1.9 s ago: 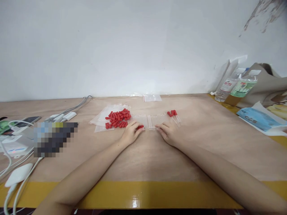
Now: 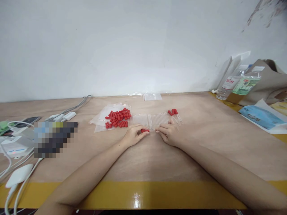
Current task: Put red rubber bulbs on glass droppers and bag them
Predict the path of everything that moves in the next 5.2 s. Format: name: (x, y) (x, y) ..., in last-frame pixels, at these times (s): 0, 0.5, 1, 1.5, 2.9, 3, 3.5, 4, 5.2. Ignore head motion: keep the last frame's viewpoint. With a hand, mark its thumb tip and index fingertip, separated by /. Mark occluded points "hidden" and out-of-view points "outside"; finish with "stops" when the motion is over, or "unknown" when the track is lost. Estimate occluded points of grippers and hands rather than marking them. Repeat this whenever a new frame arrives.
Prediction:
red rubber bulb: (145, 131) (145, 133) (155, 116) (174, 110) hidden hidden hidden hidden hidden
clear glass dropper tube: (153, 131) (153, 132) (162, 119) hidden hidden hidden hidden hidden hidden
red rubber bulb: hidden hidden hidden hidden hidden hidden (138, 116) (145, 134) (147, 134)
clear glass dropper tube: hidden hidden hidden hidden hidden hidden (165, 119) (157, 125) (155, 133)
left hand: (149, 133)/(149, 131) (150, 135)/(150, 134) (148, 133)/(146, 122) (145, 132)/(146, 126) (133, 115)/(128, 114) (133, 116)/(129, 115) (136, 119)/(137, 119) (149, 135)/(149, 133) (150, 135)/(152, 135)
right hand: (158, 130)/(156, 132) (156, 132)/(156, 135) (164, 120)/(164, 122) (176, 115)/(175, 114) (170, 119)/(171, 122) (170, 117)/(171, 121) (166, 120)/(167, 121) (163, 128)/(159, 127) (159, 133)/(157, 134)

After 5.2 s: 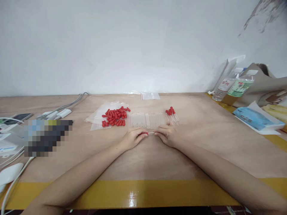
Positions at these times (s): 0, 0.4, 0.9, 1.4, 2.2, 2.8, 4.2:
red rubber bulb: (144, 133) (143, 135) (144, 135) (166, 108) hidden hidden hidden
clear glass dropper tube: (152, 133) (151, 135) (151, 134) (171, 114) hidden hidden hidden
clear glass dropper tube: hidden hidden hidden hidden hidden (162, 109) (151, 128)
left hand: (147, 134)/(149, 134) (148, 136)/(148, 135) (147, 136)/(149, 135) (144, 135)/(146, 129) (143, 134)/(145, 130) (128, 109)/(126, 110) (143, 130)/(145, 129)
right hand: (156, 133)/(154, 133) (155, 134)/(153, 135) (152, 134)/(152, 136) (170, 112)/(170, 116) (167, 117)/(169, 122) (165, 114)/(165, 116) (157, 130)/(153, 128)

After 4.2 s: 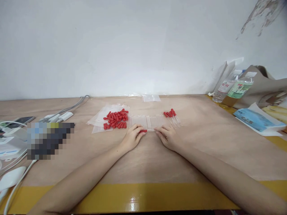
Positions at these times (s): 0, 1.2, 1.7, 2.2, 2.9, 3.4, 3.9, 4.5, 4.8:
red rubber bulb: (143, 131) (144, 137) (145, 137) (152, 123) hidden hidden hidden hidden hidden
clear glass dropper tube: (152, 130) (151, 137) (151, 137) (160, 126) hidden hidden hidden hidden hidden
red rubber bulb: hidden hidden hidden hidden hidden hidden hidden (128, 109) (136, 112)
left hand: (144, 132)/(146, 131) (148, 138)/(148, 138) (148, 138)/(148, 138) (144, 136)/(143, 126) (143, 136)/(145, 132) (142, 136)/(144, 133) (127, 115)/(127, 117) (129, 111)/(128, 111) (136, 114)/(138, 111)
right hand: (158, 132)/(154, 130) (156, 136)/(155, 138) (153, 137)/(153, 140) (163, 127)/(160, 129) (168, 118)/(174, 124) (163, 121)/(164, 121) unknown

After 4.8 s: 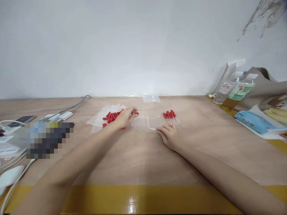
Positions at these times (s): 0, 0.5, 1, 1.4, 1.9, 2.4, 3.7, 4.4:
red rubber bulb: (136, 113) (142, 131) (142, 129) (143, 132) (143, 135) (143, 138) (172, 113) hidden
clear glass dropper tube: (154, 129) (151, 130) (151, 130) (150, 133) (150, 135) (150, 138) hidden hidden
left hand: (136, 114)/(137, 111) (143, 132)/(142, 132) (144, 132)/(144, 129) (145, 133)/(146, 132) (146, 136)/(147, 137) (147, 140)/(149, 139) (143, 137)/(145, 134) (142, 134)/(143, 132)
right hand: (159, 131)/(156, 130) (157, 133)/(154, 131) (156, 133)/(153, 131) (154, 136)/(151, 134) (155, 135)/(152, 135) (153, 137)/(153, 140) (172, 117)/(173, 120) (165, 120)/(166, 121)

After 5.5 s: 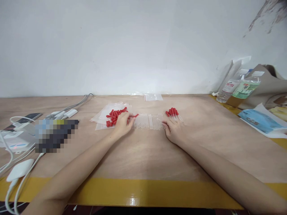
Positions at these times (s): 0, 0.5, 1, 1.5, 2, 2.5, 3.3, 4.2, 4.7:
red rubber bulb: (136, 116) (143, 132) (145, 127) (146, 132) (147, 133) (147, 134) (148, 131) hidden hidden
clear glass dropper tube: (161, 121) (156, 126) (153, 128) (153, 132) (154, 133) (153, 134) (155, 130) hidden hidden
left hand: (134, 118)/(134, 118) (145, 132)/(146, 132) (148, 129)/(147, 128) (149, 133)/(150, 133) (150, 135)/(150, 135) (150, 136)/(151, 135) (149, 136)/(149, 126) (143, 133)/(144, 129) (132, 121)/(131, 120)
right hand: (165, 124)/(161, 124) (161, 129)/(156, 127) (158, 132)/(152, 129) (158, 133)/(153, 132) (157, 134)/(154, 134) (156, 134)/(156, 137) (158, 130)/(155, 132) (170, 116)/(173, 119) (163, 119)/(166, 123)

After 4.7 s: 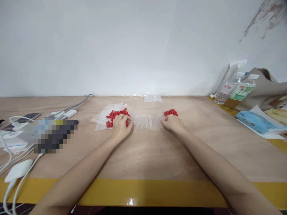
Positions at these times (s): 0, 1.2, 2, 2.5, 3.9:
red rubber bulb: hidden (141, 130) (145, 129) (146, 130) (149, 129)
clear glass dropper tube: hidden (158, 121) (153, 129) (153, 132) (156, 129)
left hand: (132, 122)/(131, 121) (139, 131)/(138, 131) (147, 131)/(147, 130) (148, 132)/(149, 131) (149, 133)/(151, 125)
right hand: (162, 120)/(165, 124) (162, 125)/(157, 122) (158, 132)/(156, 132) (158, 133)/(155, 133) (158, 129)/(157, 130)

